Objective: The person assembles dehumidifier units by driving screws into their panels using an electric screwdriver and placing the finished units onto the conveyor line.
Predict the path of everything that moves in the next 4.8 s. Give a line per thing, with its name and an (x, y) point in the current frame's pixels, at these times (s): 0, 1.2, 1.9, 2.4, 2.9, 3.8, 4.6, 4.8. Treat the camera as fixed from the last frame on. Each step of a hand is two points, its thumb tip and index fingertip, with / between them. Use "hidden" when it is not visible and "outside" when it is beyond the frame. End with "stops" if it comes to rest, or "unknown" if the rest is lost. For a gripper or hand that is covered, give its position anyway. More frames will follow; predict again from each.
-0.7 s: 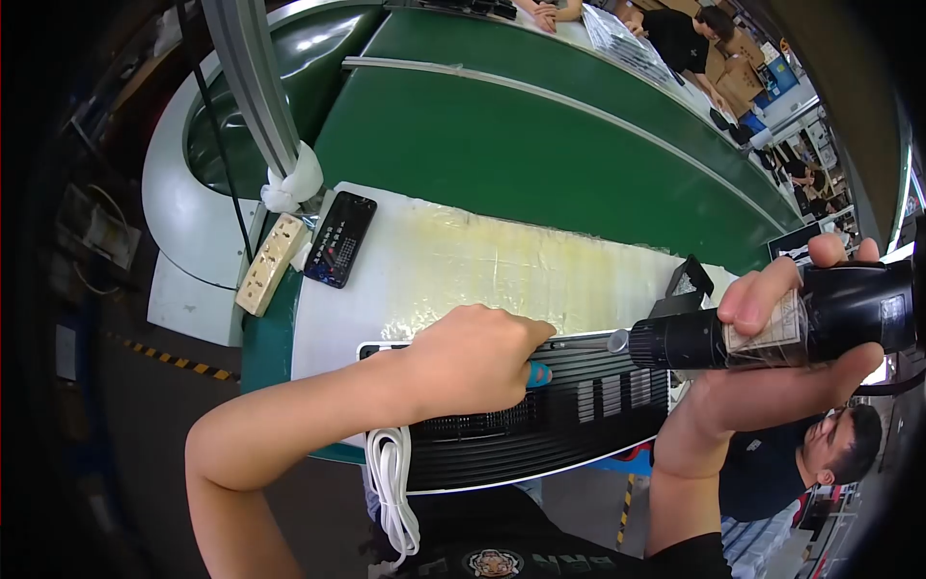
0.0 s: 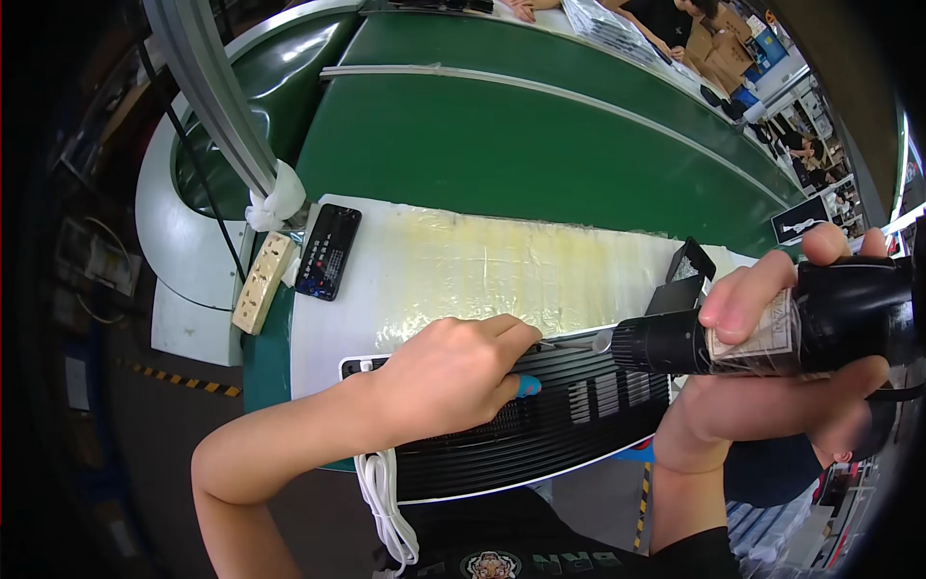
white dehumidifier with black grille: (521, 420) (521, 420) (521, 420) (521, 420) (512, 408) (553, 365) (544, 394) (540, 398)
black electric screwdriver: (757, 331) (747, 361) (729, 354) (708, 328) (793, 353) (782, 410) (520, 382) (482, 391)
left hand: (507, 381)/(527, 342) (521, 375)/(529, 342) (519, 370)/(525, 342) (512, 369)/(523, 338) (483, 372)/(501, 334) (415, 383)/(402, 348) (436, 401)/(419, 352) (432, 397)/(417, 350)
right hand: (883, 376)/(851, 213) (872, 430)/(861, 248) (849, 439)/(846, 238) (818, 386)/(794, 192) (858, 392)/(851, 270) (818, 407)/(821, 372) outside/(712, 78) outside/(672, 81)

